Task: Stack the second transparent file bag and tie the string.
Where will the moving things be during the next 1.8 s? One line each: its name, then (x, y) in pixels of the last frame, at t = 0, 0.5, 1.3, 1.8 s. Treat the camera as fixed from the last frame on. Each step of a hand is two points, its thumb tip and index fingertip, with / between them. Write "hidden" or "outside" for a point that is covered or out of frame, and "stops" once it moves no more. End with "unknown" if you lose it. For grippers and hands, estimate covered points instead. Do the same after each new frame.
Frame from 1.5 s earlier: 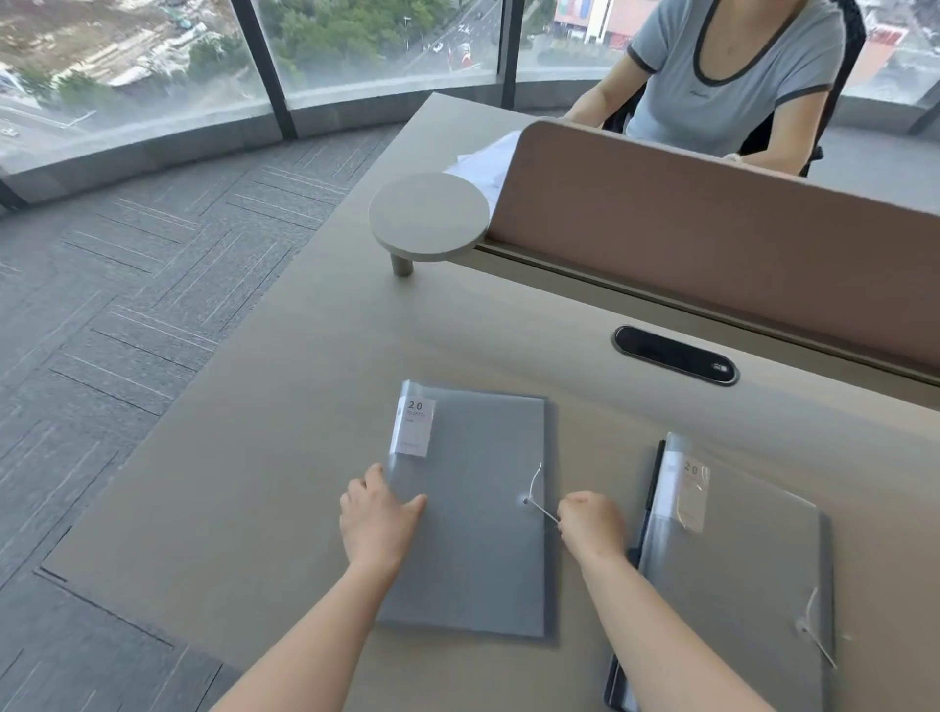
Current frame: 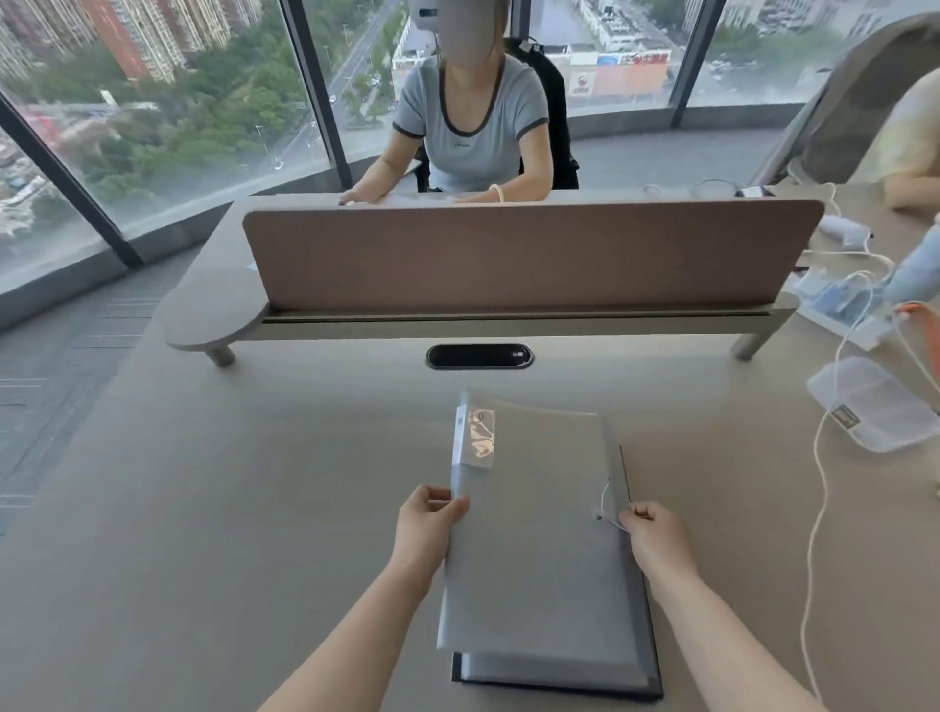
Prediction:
transparent gray file bag with string: (535, 531) (553, 558) (529, 548) (519, 543)
left hand: (465, 503)/(455, 507) (489, 528)/(477, 527) (459, 520)/(445, 514) (448, 515)/(434, 508)
right hand: (623, 517)/(621, 524) (637, 548)/(634, 558) (619, 555)/(608, 549) (603, 545)/(592, 527)

